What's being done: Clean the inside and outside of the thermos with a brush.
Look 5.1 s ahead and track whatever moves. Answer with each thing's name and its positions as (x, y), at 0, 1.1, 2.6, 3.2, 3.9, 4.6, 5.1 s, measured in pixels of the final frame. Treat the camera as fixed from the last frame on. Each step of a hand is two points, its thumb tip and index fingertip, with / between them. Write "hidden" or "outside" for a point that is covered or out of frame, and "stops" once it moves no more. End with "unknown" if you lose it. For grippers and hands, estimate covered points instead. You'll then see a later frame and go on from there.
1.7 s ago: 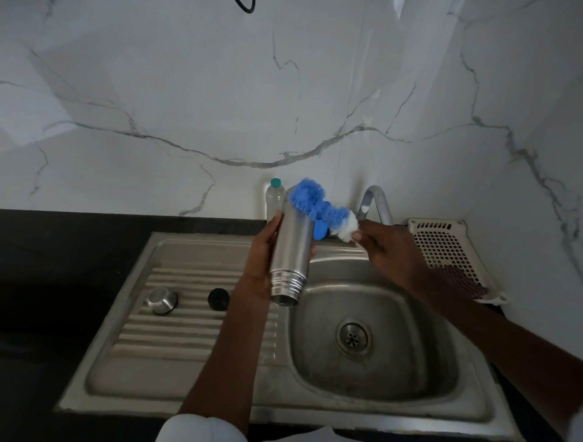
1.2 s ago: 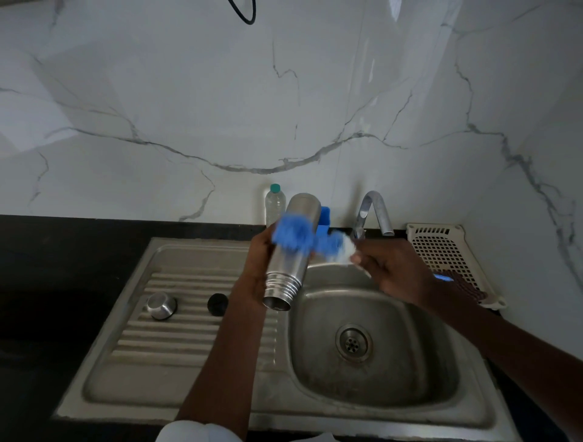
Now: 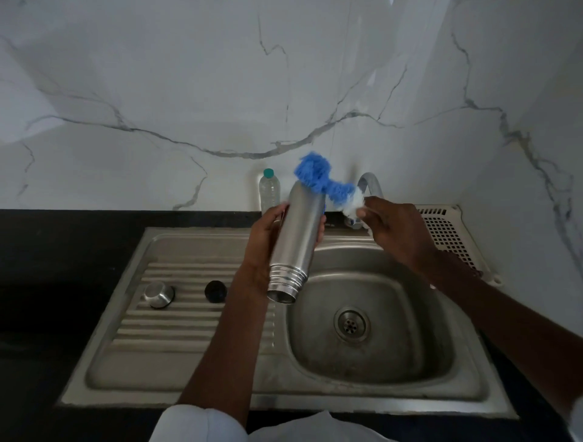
stainless steel thermos: (296, 241) (268, 251) (285, 252) (274, 260) (280, 264) (261, 249) (257, 241)
blue and white bottle brush: (350, 198) (317, 254) (325, 276) (325, 263) (334, 227) (336, 251) (328, 243)
left hand: (299, 220)/(326, 233) (270, 230)/(286, 234) (283, 224)/(302, 239) (271, 224)/(296, 235) (272, 228)/(303, 240) (269, 229)/(266, 237) (273, 220)/(266, 235)
right hand: (358, 211)/(359, 217) (330, 259)/(328, 261) (340, 278)/(339, 283) (340, 256)/(342, 265) (343, 233)/(348, 243) (346, 256)/(345, 233) (337, 254)/(338, 218)

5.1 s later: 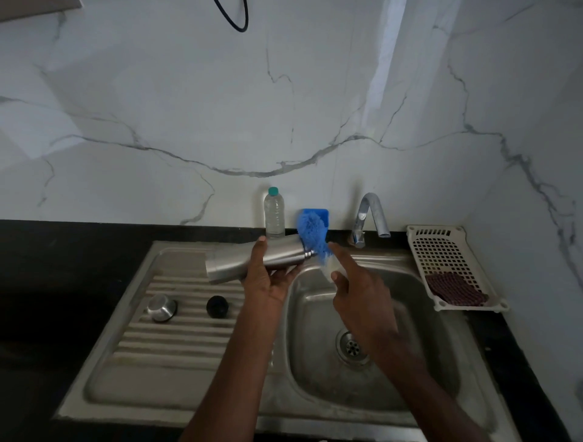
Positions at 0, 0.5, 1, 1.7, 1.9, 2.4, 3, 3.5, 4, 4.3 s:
stainless steel thermos: (259, 258) (251, 251) (266, 254) (250, 246) (261, 248) (280, 262) (276, 256) (273, 251) (287, 259) (282, 256)
blue and white bottle brush: (327, 262) (319, 267) (328, 263) (333, 278) (340, 267) (335, 262) (347, 270) (342, 271) (330, 262) (346, 273)
left hand: (274, 237)/(268, 252) (266, 231)/(253, 248) (284, 232)/(269, 248) (259, 226)/(258, 244) (267, 225)/(268, 240) (285, 231)/(299, 242) (279, 232)/(298, 242) (261, 226)/(291, 234) (283, 228)/(300, 239) (284, 239)/(301, 248)
right hand: (337, 272)/(337, 237) (325, 297)/(326, 258) (333, 286)/(336, 247) (344, 292)/(339, 263) (352, 263)/(344, 249) (324, 265)/(328, 249) (342, 270)/(343, 250) (331, 270)/(335, 253) (322, 264)/(328, 247) (334, 272)/(339, 258)

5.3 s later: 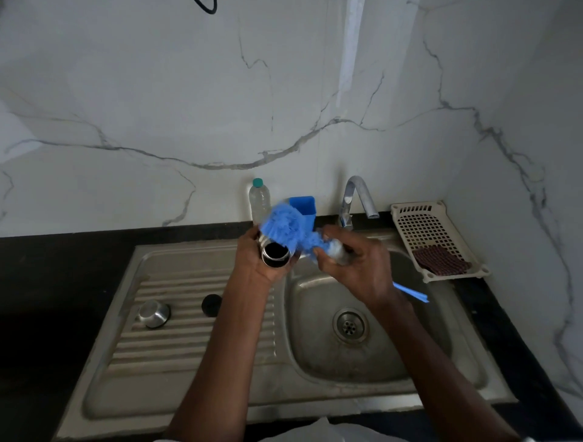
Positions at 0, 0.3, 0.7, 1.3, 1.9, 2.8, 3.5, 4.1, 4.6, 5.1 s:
stainless steel thermos: (273, 242) (276, 236) (271, 236) (273, 237) (251, 232) (235, 241) (234, 229) (237, 244) (289, 244) (285, 246)
blue and white bottle brush: (326, 247) (344, 261) (341, 257) (344, 265) (329, 258) (329, 257) (323, 274) (341, 302) (337, 220) (327, 246)
left hand: (271, 218)/(290, 222) (269, 223)/(286, 232) (267, 218)/(289, 230) (265, 233)/(290, 237) (248, 222)/(273, 211) (250, 227)/(252, 230) (244, 218)/(243, 223) (232, 236)/(229, 234) (305, 258)/(285, 226) (301, 265)/(282, 229)
right hand: (316, 248)/(322, 232) (336, 261)/(340, 246) (333, 257)/(338, 241) (336, 266)/(341, 251) (328, 253)/(326, 246) (327, 262)/(331, 241) (318, 278)/(322, 264) (338, 281)/(336, 291) (336, 232)/(336, 209) (335, 253)/(329, 226)

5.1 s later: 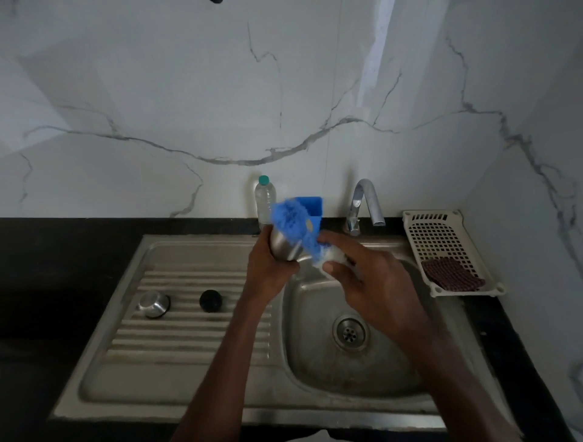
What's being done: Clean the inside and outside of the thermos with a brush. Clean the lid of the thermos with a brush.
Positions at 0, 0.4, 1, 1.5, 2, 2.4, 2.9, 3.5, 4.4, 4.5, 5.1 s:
stainless steel thermos: (283, 248) (278, 246) (292, 267) (290, 264) (300, 273) (295, 283) (283, 290) (204, 278) (128, 260) stops
blue and white bottle brush: (322, 254) (324, 256) (317, 250) (320, 249) (326, 250) (319, 249) (310, 254) (264, 291) (182, 286) (181, 287) (203, 288)
left hand: (299, 269)/(283, 230) (294, 268)/(279, 230) (287, 234)/(291, 225) (255, 214)/(295, 221) (273, 209)/(299, 218) (297, 229)/(290, 228) (268, 227)/(291, 236) (204, 252)/(184, 240) (132, 247)/(107, 234) (134, 249)/(108, 234) (113, 282)/(95, 287)
right hand: (330, 261)/(326, 233) (327, 263)/(323, 235) (321, 256)/(325, 228) (326, 257)/(329, 228) (330, 258)/(337, 231) (325, 258)/(328, 231) (317, 258)/(316, 239) (267, 288)/(263, 293) (178, 287)/(190, 280) (177, 288)/(190, 281) (200, 304)/(208, 299)

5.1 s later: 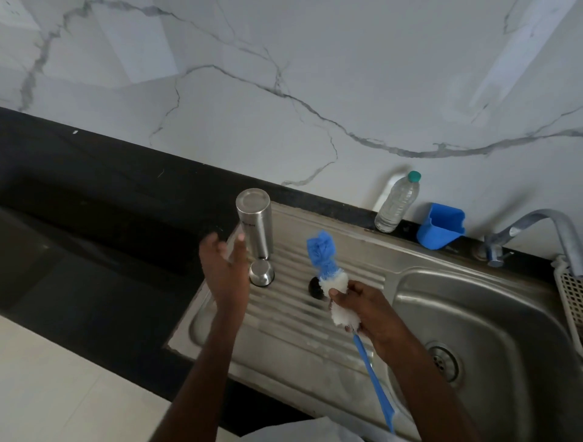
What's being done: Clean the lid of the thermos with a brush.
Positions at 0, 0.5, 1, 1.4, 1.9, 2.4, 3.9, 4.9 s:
blue and white bottle brush: (332, 278) (350, 301) (404, 319) (484, 323) (501, 307) (500, 318) (495, 335) (463, 309)
steel cup-shaped thermos lid: (261, 272) (266, 275) (365, 299) (426, 281) (446, 268) (473, 268) (453, 285) (440, 258)
left hand: (251, 244)/(227, 242) (273, 270)/(268, 273) (379, 282)/(370, 281) (428, 264)/(422, 281) (444, 249)/(438, 273) (483, 259)/(470, 267) (465, 282)/(449, 280) (439, 252)/(432, 250)
right hand: (331, 295)/(332, 290) (353, 314)/(356, 299) (414, 337)/(411, 315) (470, 332)/(478, 317) (493, 312)/(496, 295) (516, 308)/(498, 306) (498, 325)/(490, 335) (484, 291)/(458, 313)

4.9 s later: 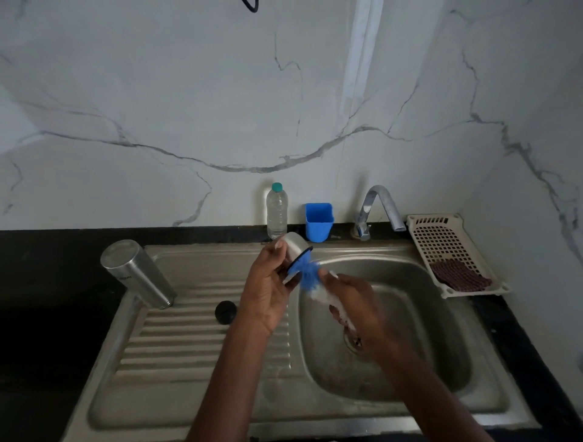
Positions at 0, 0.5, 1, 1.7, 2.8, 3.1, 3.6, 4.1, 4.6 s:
blue and white bottle brush: (316, 286) (339, 285) (338, 300) (348, 266) (334, 273) (331, 277) (338, 275) (336, 281) (346, 278)
steel cup-shaped thermos lid: (296, 250) (310, 258) (292, 251) (288, 261) (294, 251) (291, 250) (291, 249) (287, 250) (298, 253)
left hand: (285, 246)/(290, 245) (313, 260)/(312, 259) (297, 252)/(294, 248) (282, 247)/(289, 248) (281, 243)/(298, 238) (283, 248)/(294, 243) (284, 262)/(290, 251) (284, 259)/(290, 250) (290, 259)/(299, 247)
right hand: (323, 266)/(318, 291) (340, 274)/(341, 287) (344, 283)/(339, 311) (338, 271)/(341, 262) (330, 282)/(334, 255) (326, 285)/(328, 260) (329, 285)/(331, 264) (334, 283)/(334, 266) (342, 284)/(341, 263)

